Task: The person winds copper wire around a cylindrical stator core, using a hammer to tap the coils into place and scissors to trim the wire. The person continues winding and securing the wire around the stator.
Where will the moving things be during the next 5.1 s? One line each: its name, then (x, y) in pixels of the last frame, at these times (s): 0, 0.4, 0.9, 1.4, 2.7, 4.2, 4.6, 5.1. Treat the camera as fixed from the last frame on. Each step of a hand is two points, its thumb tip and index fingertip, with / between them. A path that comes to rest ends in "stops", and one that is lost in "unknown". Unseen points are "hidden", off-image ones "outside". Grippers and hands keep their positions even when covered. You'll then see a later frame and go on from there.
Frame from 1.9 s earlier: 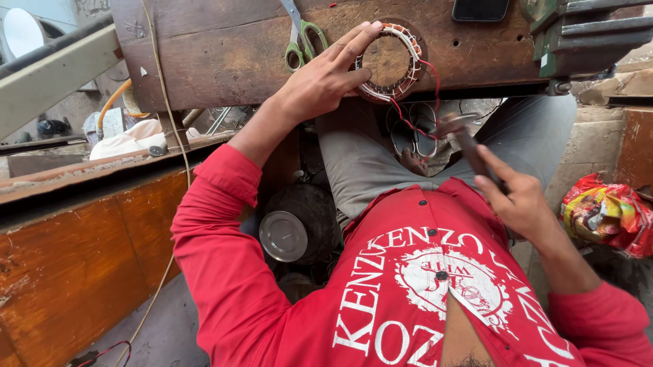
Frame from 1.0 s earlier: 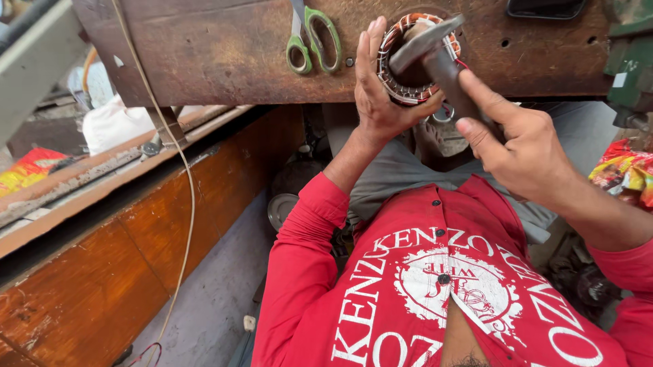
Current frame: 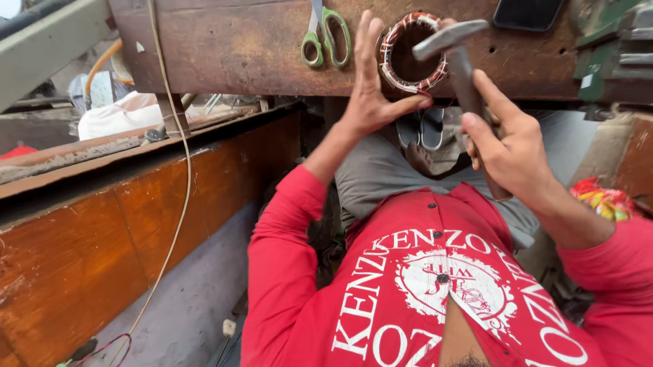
copper-wound stator core: (414, 54) (418, 54) (422, 57) (422, 53) (386, 66) (411, 71) stops
wooden-handled hammer: (470, 100) (481, 114) (441, 107) (444, 108) (488, 127) (442, 118) (428, 117) (441, 122)
left hand: (426, 104)/(383, 34) (434, 99)/(396, 48) (445, 80)/(375, 34) (446, 80)/(371, 34) (356, 94)/(370, 53) (424, 110)/(371, 31) stops
right hand: (470, 124)/(478, 78) (477, 134)/(496, 89) (433, 129)/(442, 82) (437, 129)/(449, 84) (476, 144)/(504, 101) (431, 138)/(447, 94) (421, 135)/(432, 90) (440, 145)/(442, 100)

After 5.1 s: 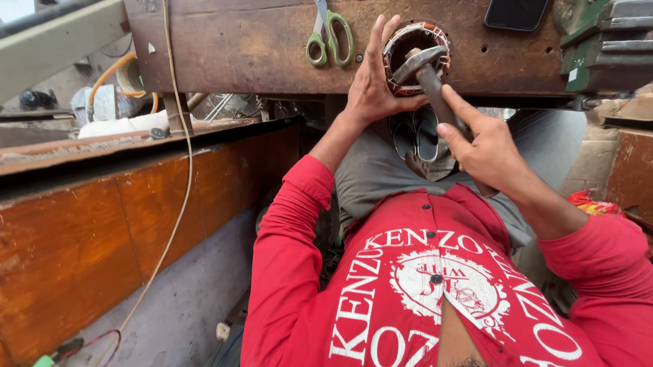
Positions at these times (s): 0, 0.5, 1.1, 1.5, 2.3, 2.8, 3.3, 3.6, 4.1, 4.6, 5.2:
copper-wound stator core: (416, 59) (406, 63) (411, 65) (421, 52) (420, 43) (415, 47) (410, 46) (412, 41) (414, 45) (413, 57) (415, 57)
wooden-handled hammer: (445, 110) (491, 114) (474, 104) (427, 106) (438, 91) (443, 80) (448, 86) (442, 93) (454, 83) (483, 54) (464, 41)
left hand: (430, 99)/(379, 18) (426, 106)/(420, 79) (435, 101)/(375, 42) (442, 80)/(378, 32) (447, 66)/(377, 31) (446, 64)/(373, 33) (445, 67)/(372, 37) (444, 66)/(372, 36) (447, 69)/(375, 37) (424, 95)/(401, 56) (435, 98)/(425, 78)
right hand: (444, 132)/(447, 89) (486, 122)/(507, 75) (464, 120)/(486, 77) (431, 123)/(451, 83) (426, 113)/(444, 71) (427, 103)/(444, 62) (434, 112)/(446, 72) (435, 118)/(441, 77) (447, 98)/(464, 55) (476, 71)/(473, 39) (415, 32)/(416, 21)

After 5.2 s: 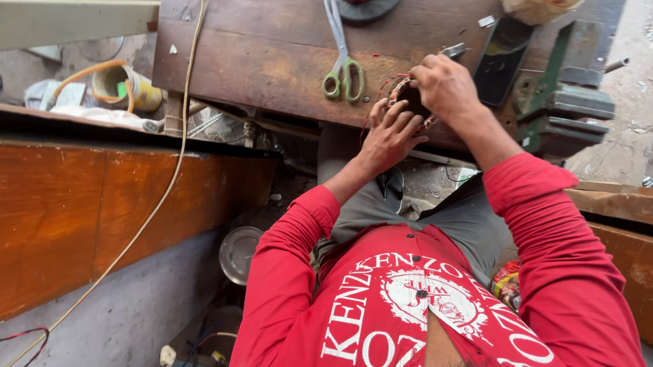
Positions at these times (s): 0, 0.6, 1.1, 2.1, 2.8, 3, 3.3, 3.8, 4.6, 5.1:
copper-wound stator core: (412, 101) (409, 90) (400, 118) (417, 107) (414, 114) (415, 102) (414, 98) (412, 108) stops
left hand: (425, 137)/(419, 118) (411, 139)/(404, 109) (392, 134)/(397, 114) (394, 127)/(406, 112) (390, 136)/(403, 109) (400, 136)/(399, 120) (400, 130)/(404, 119) (398, 115)/(382, 89) (398, 106)/(374, 80) (401, 104)/(364, 80)
right hand: (414, 82)/(415, 74) (424, 81)/(422, 59) (412, 110)/(399, 95) (400, 139)/(407, 120) (436, 133)/(421, 122) (422, 141)/(413, 121) (416, 132)/(411, 121) (419, 109)/(420, 93) (410, 91)/(396, 83) (403, 93)/(386, 87)

